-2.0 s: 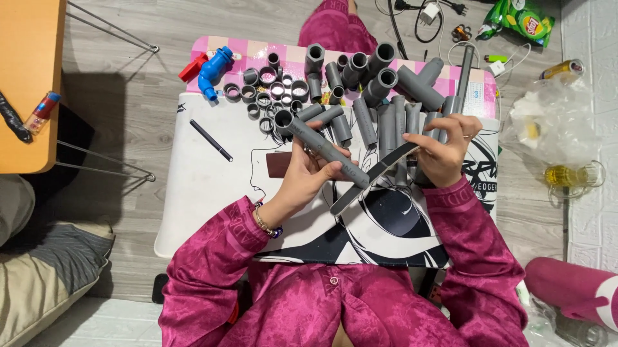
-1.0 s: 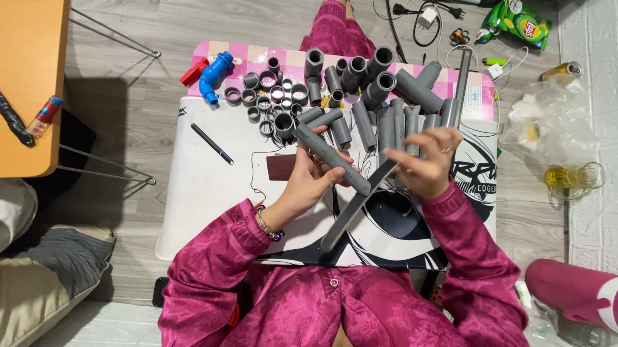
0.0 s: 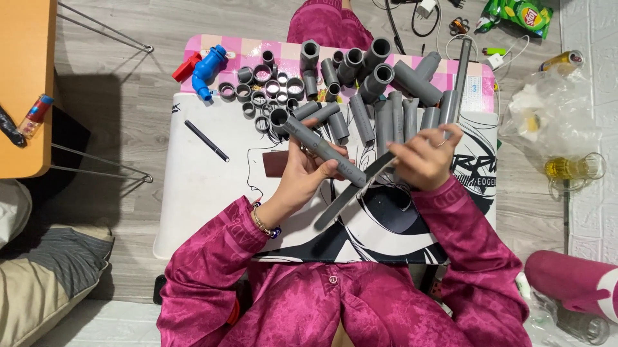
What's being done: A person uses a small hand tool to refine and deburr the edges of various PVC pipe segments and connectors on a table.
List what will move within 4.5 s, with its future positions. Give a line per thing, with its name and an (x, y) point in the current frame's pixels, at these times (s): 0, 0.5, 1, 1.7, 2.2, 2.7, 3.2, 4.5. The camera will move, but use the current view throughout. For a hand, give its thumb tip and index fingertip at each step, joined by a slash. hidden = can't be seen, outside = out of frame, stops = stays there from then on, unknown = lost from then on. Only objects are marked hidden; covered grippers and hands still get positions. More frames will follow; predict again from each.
gray PVC pipe with coupling: (323, 150) (323, 151) (323, 149) (323, 148) (319, 145) (324, 147) (322, 149) (308, 137)
long black emery file: (359, 186) (354, 194) (390, 153) (381, 113) (352, 153) (317, 221) (332, 210) (338, 222)
left hand: (336, 159)/(313, 118) (333, 159)/(311, 118) (333, 158)/(311, 118) (335, 156)/(314, 116) (333, 156)/(315, 117) (335, 161)/(319, 121) (331, 161)/(317, 121) (308, 137)/(314, 119)
right hand: (389, 160)/(387, 145) (389, 154)/(384, 148) (414, 137)/(413, 125) (402, 149)/(401, 174) (372, 195)/(368, 208) (342, 256)/(347, 266) (353, 254)/(358, 262) (345, 237)/(340, 248)

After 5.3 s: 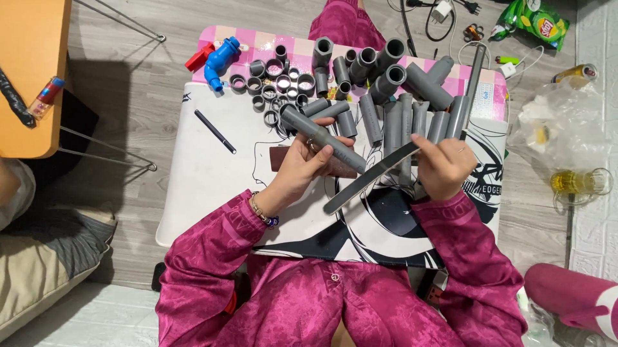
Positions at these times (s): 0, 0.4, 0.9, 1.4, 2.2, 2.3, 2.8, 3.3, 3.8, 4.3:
gray PVC pipe with coupling: (324, 139) (326, 141) (327, 145) (330, 149) (330, 148) (325, 145) (325, 143) (333, 150) (329, 141) (329, 139)
long black emery file: (380, 169) (443, 99) (384, 166) (385, 172) (396, 157) (463, 82) (395, 165) (414, 154) (443, 137) (417, 159)
left hand: (330, 145)/(332, 118) (335, 147)/(332, 125) (340, 152)/(327, 136) (341, 156)/(331, 140) (339, 154)/(329, 126) (334, 147)/(319, 111) (339, 151)/(317, 109) (345, 159)/(325, 114) (332, 147)/(324, 111) (344, 160)/(323, 113)
right hand: (424, 138)/(412, 135) (439, 138)/(434, 132) (419, 143)/(412, 135) (414, 147)/(409, 137) (429, 129)/(423, 129) (458, 119)/(449, 121) (432, 135)/(427, 132) (441, 132)/(441, 126) (469, 124)/(468, 121) (442, 156)/(436, 149)

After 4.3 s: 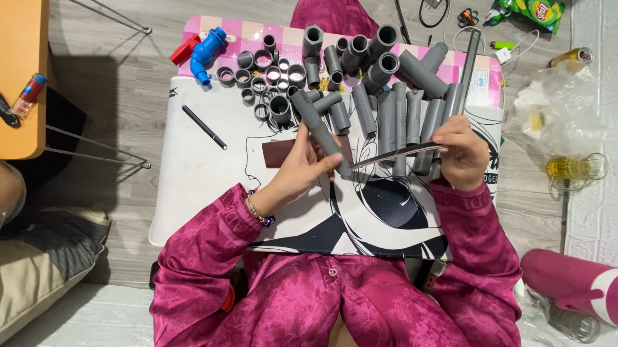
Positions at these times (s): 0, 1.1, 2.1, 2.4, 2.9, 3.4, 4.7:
gray PVC pipe with coupling: (321, 133) (328, 137) (329, 141) (332, 142) stops
long black emery file: (410, 150) (406, 185) (399, 181) (402, 177) (387, 178) (386, 174) (394, 166)
left hand: (336, 154)/(314, 106) (346, 163)/(328, 110) (346, 173)/(330, 115) stops
right hand: (436, 147)/(430, 140) (374, 184)/(377, 182) (375, 187)/(374, 181) (374, 186)/(374, 180) (368, 189)/(367, 177) (368, 186)/(372, 173) (371, 182)/(381, 166)

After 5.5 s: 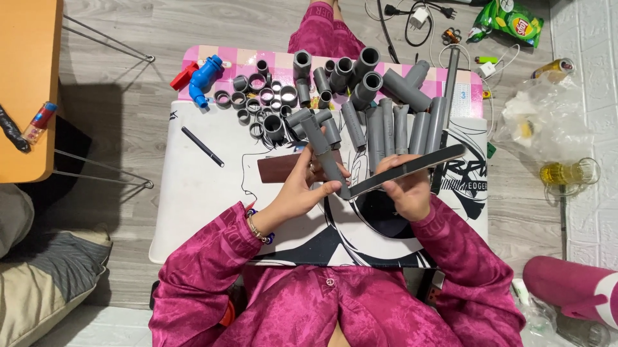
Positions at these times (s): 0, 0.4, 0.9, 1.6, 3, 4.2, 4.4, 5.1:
long black emery file: (406, 169) (390, 173) (386, 174) (397, 171) (392, 175) (404, 160) (388, 170) (389, 170)
right hand: (382, 180)/(389, 168) (368, 186)/(375, 171) (367, 188)/(374, 172) (371, 184)/(380, 170) (372, 187)/(380, 173) (384, 176)/(388, 159) (369, 186)/(372, 168) (373, 184)/(374, 166)

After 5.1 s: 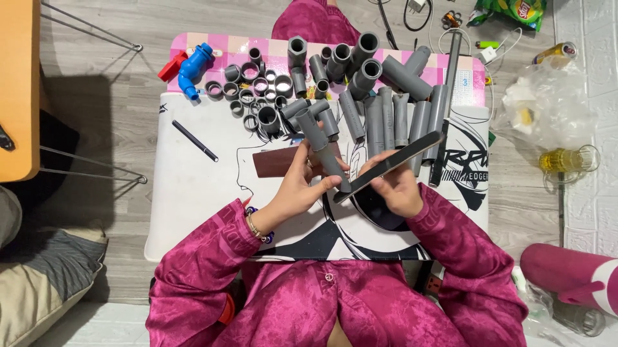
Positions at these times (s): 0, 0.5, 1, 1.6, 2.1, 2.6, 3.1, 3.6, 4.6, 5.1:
gray PVC pipe with coupling: (323, 150) (324, 152) (326, 153) (327, 152) (328, 153) (328, 151) (314, 139) (318, 142) (321, 161) (320, 161)
long black emery file: (390, 164) (395, 160) (397, 159) (412, 156) (411, 156) (438, 148) (411, 164) (384, 183) (386, 172) (380, 169)
left hand: (340, 179)/(321, 125) (341, 180)/(322, 125) (342, 180)/(323, 125) (343, 180)/(325, 126) (342, 181)/(324, 127) (340, 178)/(329, 133) (324, 159)/(325, 126) (332, 169)/(332, 139) (340, 180)/(338, 145) (340, 179)/(336, 155)
right hand: (374, 178)/(375, 160) (379, 174)/(380, 157) (381, 174)/(382, 158) (393, 169)/(395, 153) (389, 172)/(391, 154) (431, 153)/(430, 142) (399, 168)/(403, 163) (365, 191)/(366, 188) (381, 180)/(376, 174) (382, 172)/(373, 164)

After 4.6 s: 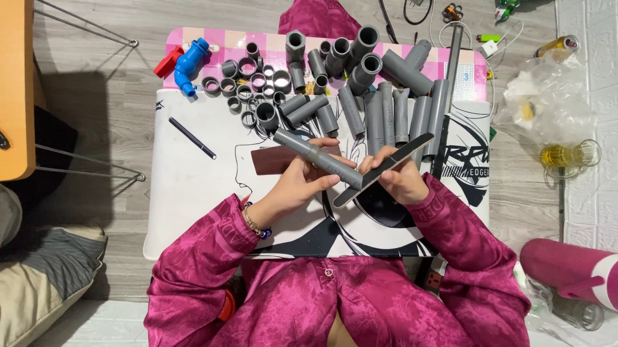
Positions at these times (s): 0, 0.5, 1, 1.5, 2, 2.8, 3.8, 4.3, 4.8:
gray PVC pipe with coupling: (319, 158) (317, 158) (315, 161) (317, 166) (317, 171) (319, 171) (313, 154) (316, 155) (321, 155)
long black emery file: (384, 168) (379, 166) (373, 165) (368, 168) (375, 160) (386, 155) (416, 147) (406, 163) (406, 162)
left hand: (337, 177)/(336, 142) (338, 176)/(333, 151) (339, 176)/(331, 157) (341, 182)/(334, 164) (344, 185)/(336, 167) (344, 186)/(337, 169) (336, 174)/(327, 156) (340, 178)/(330, 158) (342, 175)/(332, 161)
right hand: (379, 177)/(374, 170) (380, 168)/(371, 160) (374, 165)/(367, 154) (373, 173)/(365, 162) (377, 165)/(368, 156) (399, 145)/(379, 146) (424, 136)/(416, 146) (387, 170)/(391, 165) (389, 167)/(391, 162)

